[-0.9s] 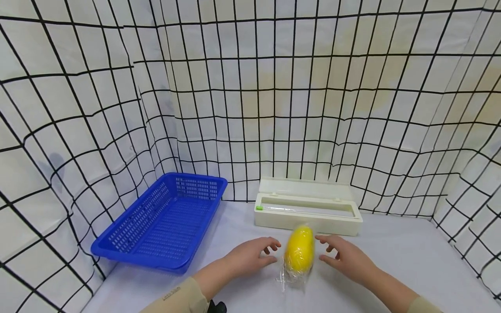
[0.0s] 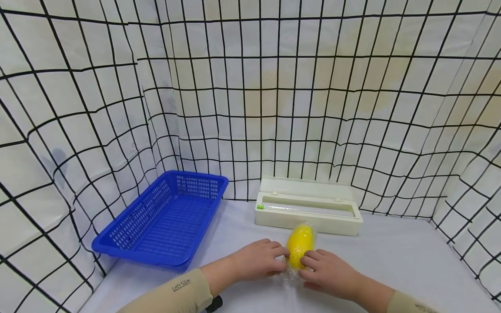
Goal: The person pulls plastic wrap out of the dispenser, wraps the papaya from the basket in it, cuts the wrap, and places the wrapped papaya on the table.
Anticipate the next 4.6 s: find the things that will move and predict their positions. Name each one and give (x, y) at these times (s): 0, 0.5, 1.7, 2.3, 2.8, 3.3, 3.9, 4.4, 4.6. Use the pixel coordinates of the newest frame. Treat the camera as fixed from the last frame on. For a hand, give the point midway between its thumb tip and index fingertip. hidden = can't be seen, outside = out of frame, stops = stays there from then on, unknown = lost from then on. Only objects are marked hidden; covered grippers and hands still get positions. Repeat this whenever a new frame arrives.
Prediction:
left hand: (273, 272) (278, 266) (288, 257) (290, 245) stops
right hand: (292, 280) (300, 271) (300, 259) (299, 250) (300, 243) (300, 241) (298, 242) (303, 230) (299, 229)

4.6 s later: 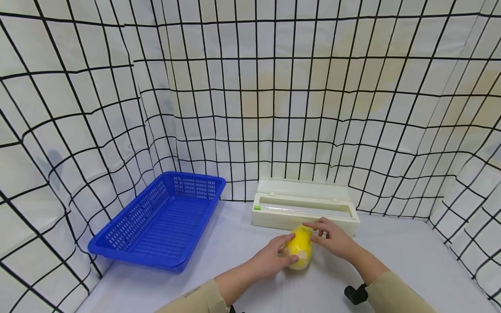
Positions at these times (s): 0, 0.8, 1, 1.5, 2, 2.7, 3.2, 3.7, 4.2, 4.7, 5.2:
left hand: (287, 245) (277, 235) (278, 236) (282, 235) (277, 228) (287, 244) (286, 239) (288, 250) (293, 248) stops
right hand: (296, 230) (299, 238) (300, 239) (301, 242) (300, 245) (302, 243) (301, 246) (301, 262) (297, 272) (308, 277) (302, 276)

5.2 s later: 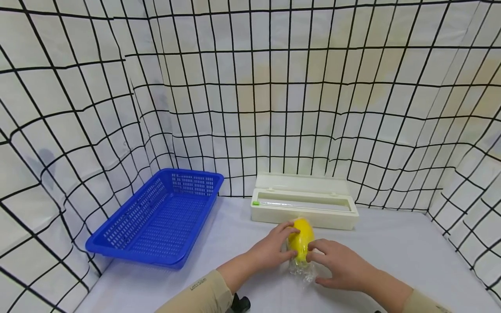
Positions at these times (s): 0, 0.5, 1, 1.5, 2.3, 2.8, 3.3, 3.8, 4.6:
left hand: (289, 241) (281, 259) (284, 263) (283, 258) (284, 250) (285, 246) (286, 249) (288, 241) (290, 239)
right hand: (301, 271) (299, 264) (303, 264) (301, 259) (296, 252) (298, 248) (296, 244) stops

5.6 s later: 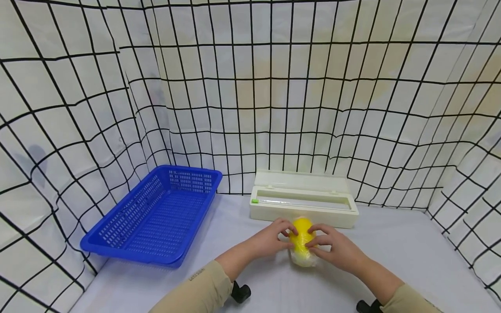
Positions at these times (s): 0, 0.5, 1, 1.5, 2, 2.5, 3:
left hand: (286, 240) (291, 242) (289, 240) (282, 219) (280, 217) (272, 225) (271, 224)
right hand: (297, 249) (298, 249) (302, 245) (299, 243) (301, 243) (308, 234) (303, 234)

